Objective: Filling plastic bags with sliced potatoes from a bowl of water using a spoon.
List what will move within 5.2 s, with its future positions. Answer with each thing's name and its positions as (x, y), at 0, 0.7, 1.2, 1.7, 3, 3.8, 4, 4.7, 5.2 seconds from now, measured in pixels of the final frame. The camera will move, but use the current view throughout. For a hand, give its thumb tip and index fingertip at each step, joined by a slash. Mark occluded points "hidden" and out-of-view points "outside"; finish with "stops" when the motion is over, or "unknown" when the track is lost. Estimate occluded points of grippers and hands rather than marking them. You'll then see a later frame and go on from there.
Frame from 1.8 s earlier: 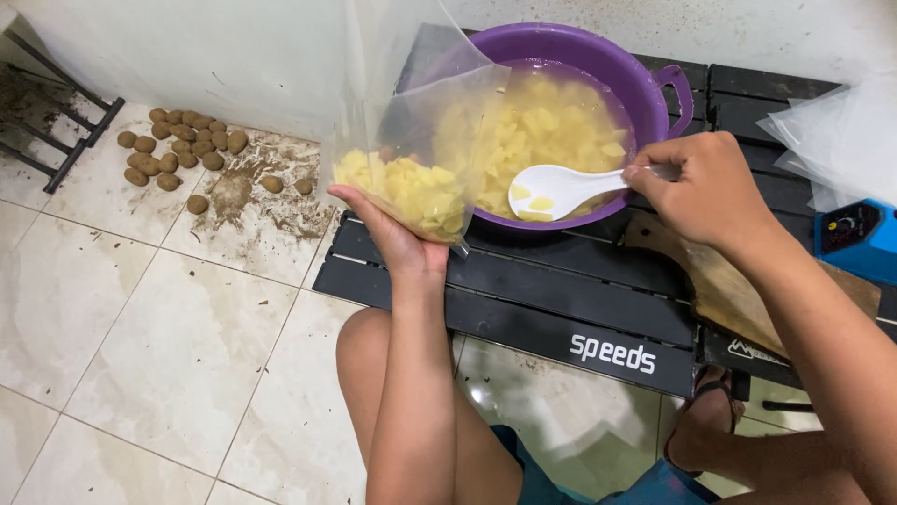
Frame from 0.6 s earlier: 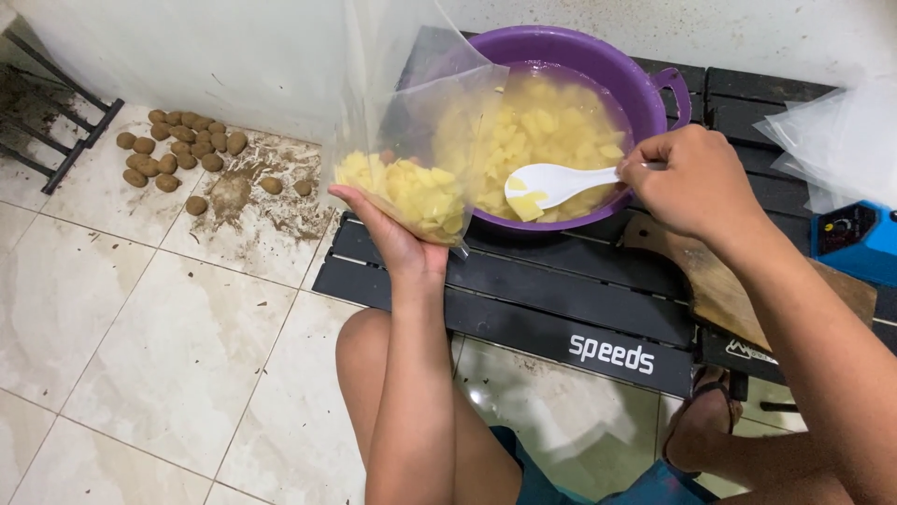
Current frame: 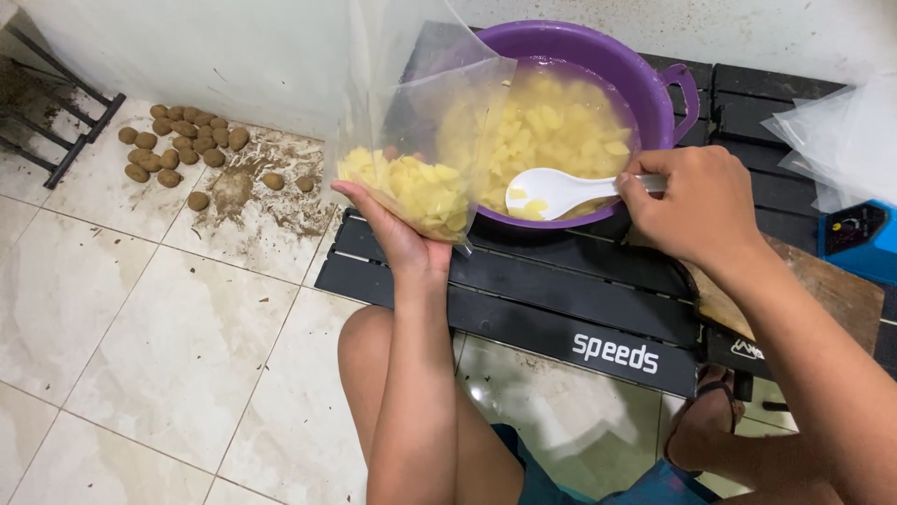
clear plastic bag with potato slices: (413, 137) (414, 137) (415, 136) (423, 139) (712, 316) (711, 327) (710, 325) (708, 322) (711, 315)
white plastic spoon: (580, 189) (572, 184) (571, 189) (608, 163) (775, 299) (854, 341) (846, 357) (823, 313) (845, 308)
left hand: (333, 191)/(387, 143) (332, 192)/(391, 148) (333, 190)/(391, 147) (336, 197)/(380, 145) (575, 267)/(625, 253) (593, 272)/(637, 274) (594, 271)/(638, 278) (594, 272)/(643, 282) (597, 273)/(649, 279)
right hand: (629, 177)/(623, 189) (621, 174)/(620, 176) (623, 182)/(613, 200) (660, 155)/(650, 173) (865, 304)/(867, 260) outside/(862, 323) outside/(861, 332) (892, 289)/(849, 293) outside/(862, 290)

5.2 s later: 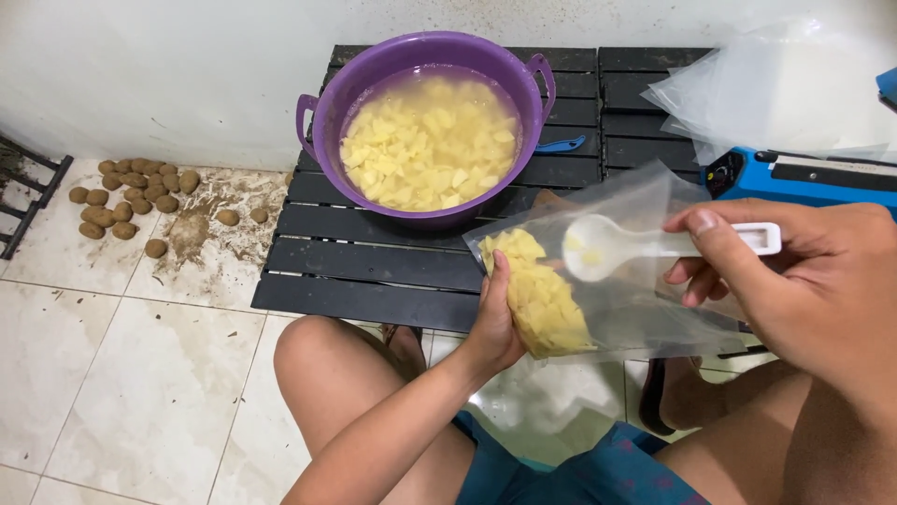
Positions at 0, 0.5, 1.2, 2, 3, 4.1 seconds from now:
clear plastic bag with potato slices: (600, 274) (593, 268) (597, 264) (594, 262) (593, 253) (599, 260)
white plastic spoon: (656, 244) (627, 241) (612, 252) (618, 250) (622, 250) (614, 240)
right hand: (694, 210)/(668, 226) (665, 225)/(656, 228) (651, 276)/(643, 259) (662, 260)/(649, 248) (671, 263)/(647, 240) (658, 245)/(635, 236)

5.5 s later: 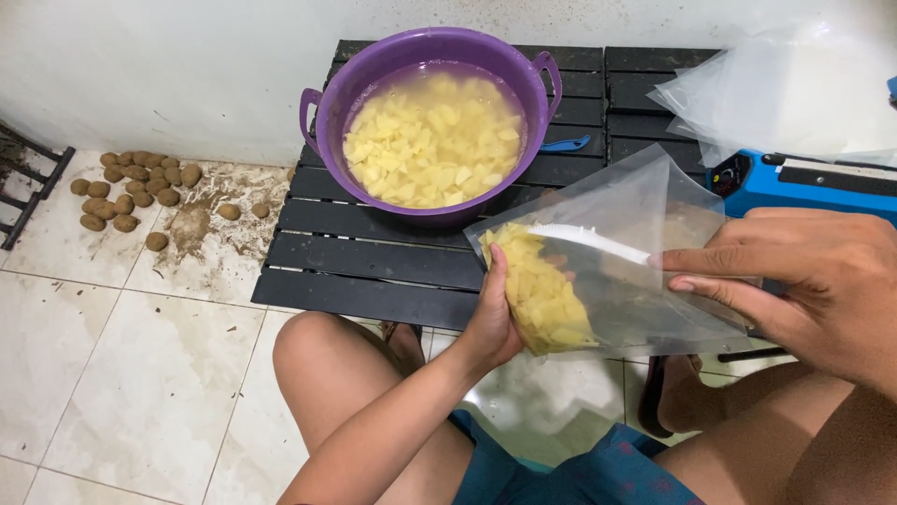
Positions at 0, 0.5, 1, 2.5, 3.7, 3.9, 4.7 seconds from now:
clear plastic bag with potato slices: (603, 264) (603, 264) (600, 261) (590, 257) (297, 128) (278, 131) (280, 131)
white plastic spoon: (619, 250) (617, 251) (613, 249) (604, 239) (470, 88) (459, 93) (482, 134)
left hand: (490, 247)/(543, 239) (491, 247)/(544, 238) (489, 246)/(545, 239) (490, 248)/(532, 239) (222, 204)/(248, 166) (190, 216)/(232, 160) (189, 203)/(231, 160)
right hand: (678, 291)/(655, 257) (675, 292)/(655, 262) (674, 286)/(652, 263) (668, 274)/(644, 244) (501, 88)/(488, 82) (491, 93)/(483, 95) (488, 128)/(499, 123)

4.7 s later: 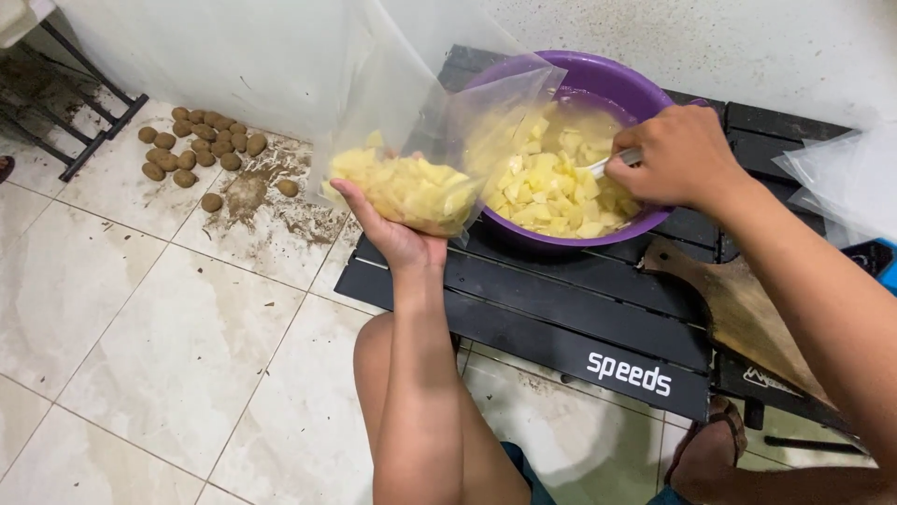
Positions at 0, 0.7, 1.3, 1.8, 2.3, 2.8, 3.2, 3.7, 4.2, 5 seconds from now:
clear plastic bag with potato slices: (423, 126) (430, 138) (426, 142) (440, 142) (443, 142) (448, 149) (452, 154) (447, 144) (448, 151) (435, 147)
white plastic spoon: (603, 166) (646, 154) (646, 172) (665, 164) (662, 155) (663, 165) (656, 177) (654, 161) (656, 152) (600, 188)
left hand: (327, 181)/(360, 145) (347, 184)/(371, 148) (351, 189)/(389, 160) (368, 184)/(390, 154) (369, 185)/(396, 157) (381, 189)/(416, 163) (379, 197)/(407, 169) (375, 189)/(404, 163) (354, 206)/(395, 143) (336, 200)/(370, 156)
right hand: (614, 161)/(621, 158) (677, 142)/(679, 139) (681, 160)/(685, 167) (700, 146)/(703, 159) (708, 137)/(695, 150) (699, 157)/(703, 156) (700, 170)/(704, 165) (698, 149)/(694, 149) (680, 135)/(698, 135) (613, 178)/(618, 173)

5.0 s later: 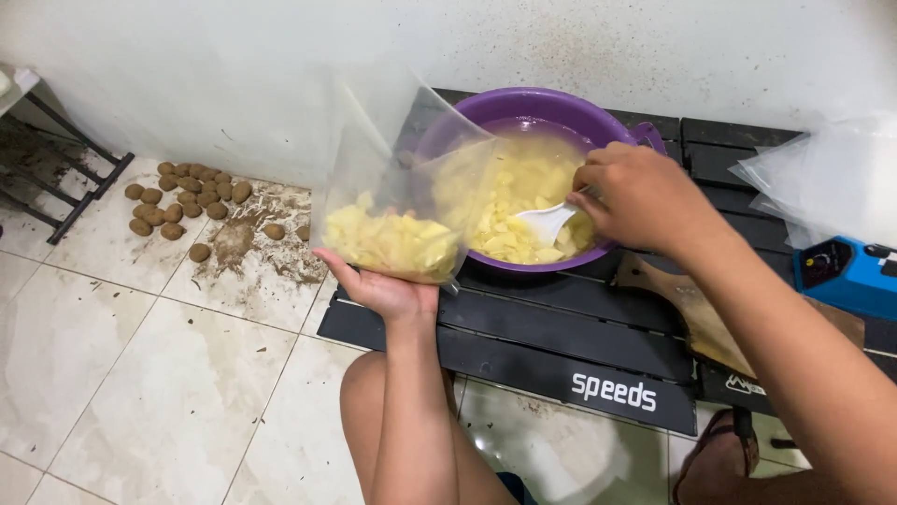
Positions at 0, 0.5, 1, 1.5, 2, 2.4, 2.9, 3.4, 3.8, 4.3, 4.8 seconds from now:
clear plastic bag with potato slices: (402, 189) (410, 197) (407, 196) (407, 195) (405, 196) (406, 195) (415, 199) (411, 199) (414, 196) (410, 197) (421, 207)
white plastic spoon: (565, 212) (565, 200) (582, 192) (565, 207) (569, 210) (571, 224) (571, 224) (575, 217) (585, 196) (596, 200) (619, 201)
left hand: (309, 249)/(342, 202) (326, 242)/(357, 196) (325, 241)/(355, 196) (328, 241)/(352, 195) (330, 240)/(353, 196) (332, 238)/(353, 195) (343, 238)/(367, 202) (338, 243)/(364, 202) (343, 238)/(373, 201) (335, 247)/(364, 212) (346, 252)/(375, 213)
right hand: (575, 202)/(580, 197) (574, 187)/(586, 180) (605, 178)/(612, 168) (581, 194)/(589, 189) (588, 195)/(599, 193) (593, 210)/(602, 209) (595, 208)/(608, 208) (600, 202)/(608, 203) (615, 181)/(624, 184) (621, 185)/(633, 185) (646, 188)/(657, 189)

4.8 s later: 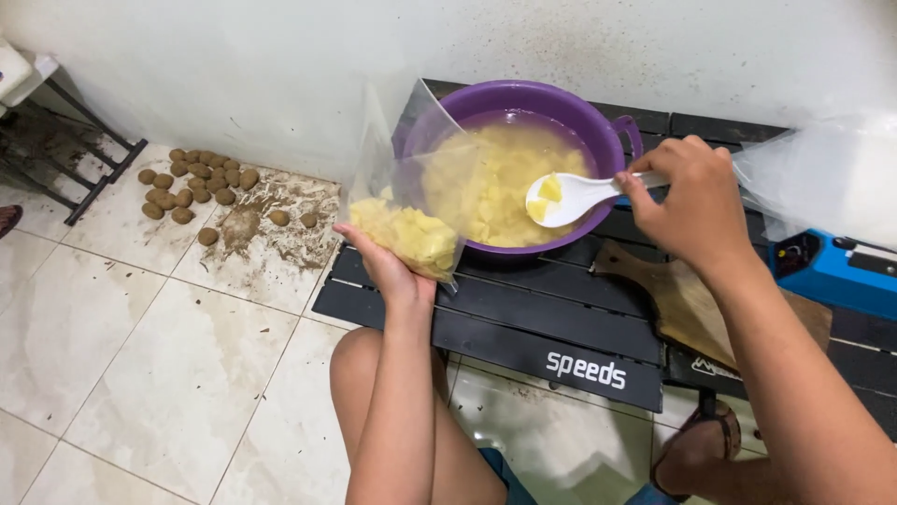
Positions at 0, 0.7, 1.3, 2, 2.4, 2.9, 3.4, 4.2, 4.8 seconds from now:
clear plastic bag with potato slices: (409, 192) (415, 195) (429, 196) (441, 193) (431, 197) (501, 217) (660, 338) (672, 300) (667, 334)
white plastic spoon: (596, 191) (600, 211) (613, 179) (498, 136) (427, 161) (491, 195) (716, 290) (731, 295) (728, 330)
left hand: (336, 232)/(367, 197) (339, 231)/(368, 203) (346, 223)/(378, 196) (353, 230)/(385, 200) (350, 234)/(400, 193) (388, 243)/(439, 196) (543, 295)/(586, 280) (594, 297)/(597, 271) (553, 292)/(604, 293)
right hand: (620, 178)/(631, 179) (625, 212)/(630, 216) (673, 182)/(660, 181) (508, 120)/(526, 112) (411, 167)/(424, 165) (496, 202)/(500, 184) (746, 288)/(750, 274) (767, 288)/(768, 291) (782, 337)/(766, 328)

